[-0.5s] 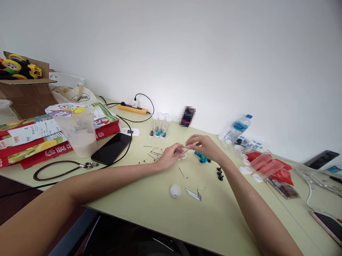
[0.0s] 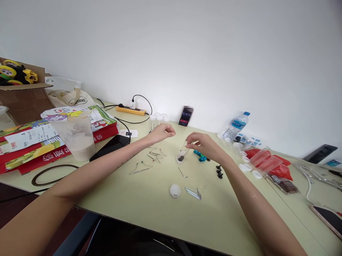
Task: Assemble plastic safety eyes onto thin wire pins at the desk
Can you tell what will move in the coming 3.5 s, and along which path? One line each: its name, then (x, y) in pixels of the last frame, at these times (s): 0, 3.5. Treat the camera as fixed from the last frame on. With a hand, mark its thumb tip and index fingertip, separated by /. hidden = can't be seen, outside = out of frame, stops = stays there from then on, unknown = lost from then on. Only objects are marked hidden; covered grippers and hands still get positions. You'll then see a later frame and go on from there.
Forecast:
right hand: (188, 144)/(189, 148) (203, 136)/(201, 141)

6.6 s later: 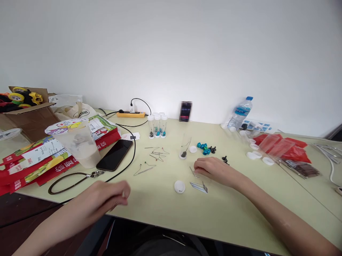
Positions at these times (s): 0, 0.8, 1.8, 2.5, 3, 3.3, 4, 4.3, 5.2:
clear plastic tube: (185, 147) (188, 148) (179, 146) (179, 142) stops
black safety eyes on wire pins: (184, 154) (181, 149) (206, 155) (197, 168) (189, 159) (190, 163) (192, 164) (191, 162) (188, 161)
left hand: (131, 195)/(128, 200) (193, 152)/(195, 144) (186, 147)/(184, 140) (200, 172)/(197, 169) (192, 161)/(190, 157) (194, 166)/(195, 161) (192, 170)/(190, 165) (192, 164)/(191, 164) (190, 164)/(186, 163)
right hand: (197, 169)/(200, 175) (200, 156)/(194, 148) (219, 139)/(216, 142) (205, 153)/(204, 152) (196, 156)/(186, 161) (195, 157)/(188, 168) (193, 159)/(202, 173) (194, 157)/(199, 170) (192, 160)/(192, 165)

